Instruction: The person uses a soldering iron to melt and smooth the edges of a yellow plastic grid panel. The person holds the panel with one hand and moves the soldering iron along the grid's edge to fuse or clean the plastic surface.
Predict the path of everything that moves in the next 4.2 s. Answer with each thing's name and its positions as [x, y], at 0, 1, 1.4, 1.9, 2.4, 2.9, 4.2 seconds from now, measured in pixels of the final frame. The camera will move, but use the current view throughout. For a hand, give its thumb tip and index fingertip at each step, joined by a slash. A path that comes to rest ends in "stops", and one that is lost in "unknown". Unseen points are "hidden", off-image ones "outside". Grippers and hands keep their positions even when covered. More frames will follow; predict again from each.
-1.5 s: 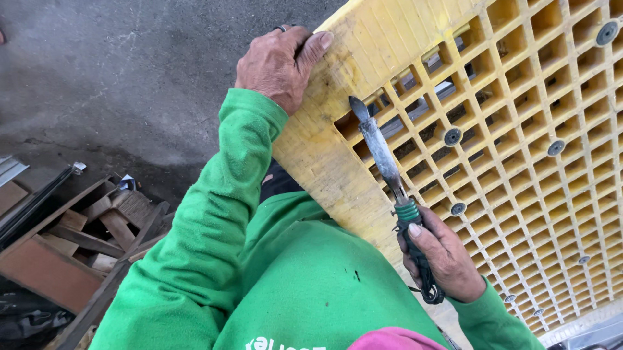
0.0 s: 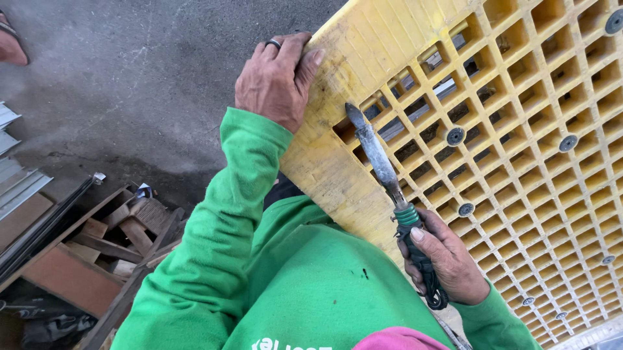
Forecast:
soldering iron with green handle: [399, 199] [455, 164] [449, 187] [407, 198] [404, 204] [402, 206] [396, 196]
left hand: [320, 55]/[304, 37] [306, 81]/[291, 44] [309, 80]/[297, 43] [302, 80]/[293, 48] [306, 78]/[299, 47] [302, 79]/[296, 47] [302, 74]/[297, 45]
right hand: [417, 234]/[403, 213] [498, 207]/[470, 166] [464, 234]/[460, 190] [429, 235]/[417, 205] [429, 233]/[414, 205] [423, 233]/[409, 205] [418, 232]/[404, 201]

